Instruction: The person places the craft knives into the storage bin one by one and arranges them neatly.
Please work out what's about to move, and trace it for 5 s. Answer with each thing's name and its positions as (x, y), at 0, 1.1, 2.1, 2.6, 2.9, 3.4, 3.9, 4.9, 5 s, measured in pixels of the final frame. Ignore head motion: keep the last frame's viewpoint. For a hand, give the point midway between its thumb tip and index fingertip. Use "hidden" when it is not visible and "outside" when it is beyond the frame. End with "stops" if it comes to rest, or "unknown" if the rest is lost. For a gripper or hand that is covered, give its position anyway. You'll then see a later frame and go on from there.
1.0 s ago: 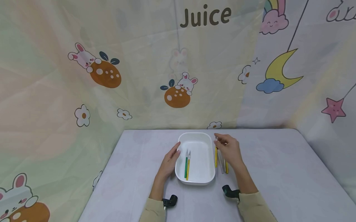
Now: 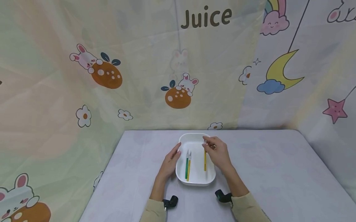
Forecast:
gold craft knife: (205, 158) (199, 161) (195, 165) (194, 166) (195, 167) (195, 168) (195, 168) (192, 169) (192, 168)
right hand: (204, 142) (198, 145) (193, 150) (192, 151) (191, 152) (191, 153) (192, 156) stops

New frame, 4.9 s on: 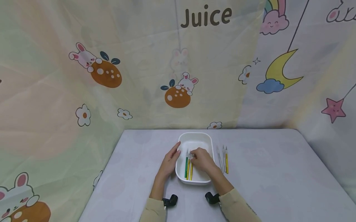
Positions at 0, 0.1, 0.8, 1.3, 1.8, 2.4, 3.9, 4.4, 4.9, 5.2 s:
right hand: (191, 157) (191, 158) (190, 159) (190, 158) (188, 154) (192, 145) (220, 137) (222, 138) (224, 139) (225, 141)

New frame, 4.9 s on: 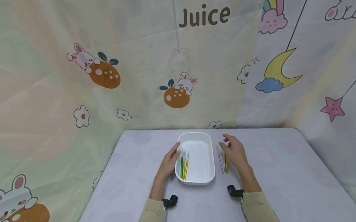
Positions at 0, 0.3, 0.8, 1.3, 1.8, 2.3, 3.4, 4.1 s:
right hand: (223, 139) (224, 141) (227, 143) (227, 145) (227, 147) (227, 149) (228, 150) (228, 151)

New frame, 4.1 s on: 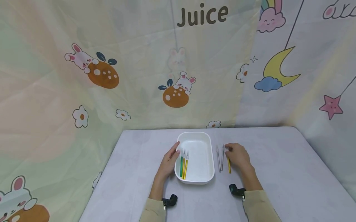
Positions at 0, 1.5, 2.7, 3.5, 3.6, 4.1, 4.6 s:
gold craft knife: (229, 161) (228, 159) (218, 155) (212, 154) (210, 154) (207, 155) (203, 156)
right hand: (228, 150) (228, 145) (218, 140) (211, 139) (210, 139) (206, 140) (202, 141)

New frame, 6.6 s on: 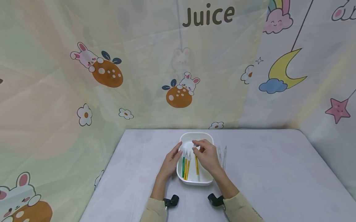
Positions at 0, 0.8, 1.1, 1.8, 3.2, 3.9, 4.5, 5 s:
gold craft knife: (196, 161) (194, 163) (195, 164) (195, 167) (193, 168) stops
right hand: (194, 146) (191, 148) (192, 149) (191, 153) (191, 158) stops

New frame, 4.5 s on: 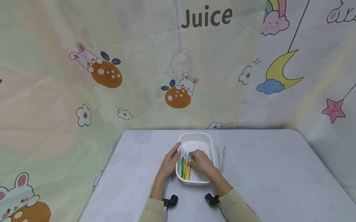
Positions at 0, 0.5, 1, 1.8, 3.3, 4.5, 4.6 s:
right hand: (189, 160) (189, 159) (190, 157) (191, 148) (215, 138) (221, 139) (222, 139)

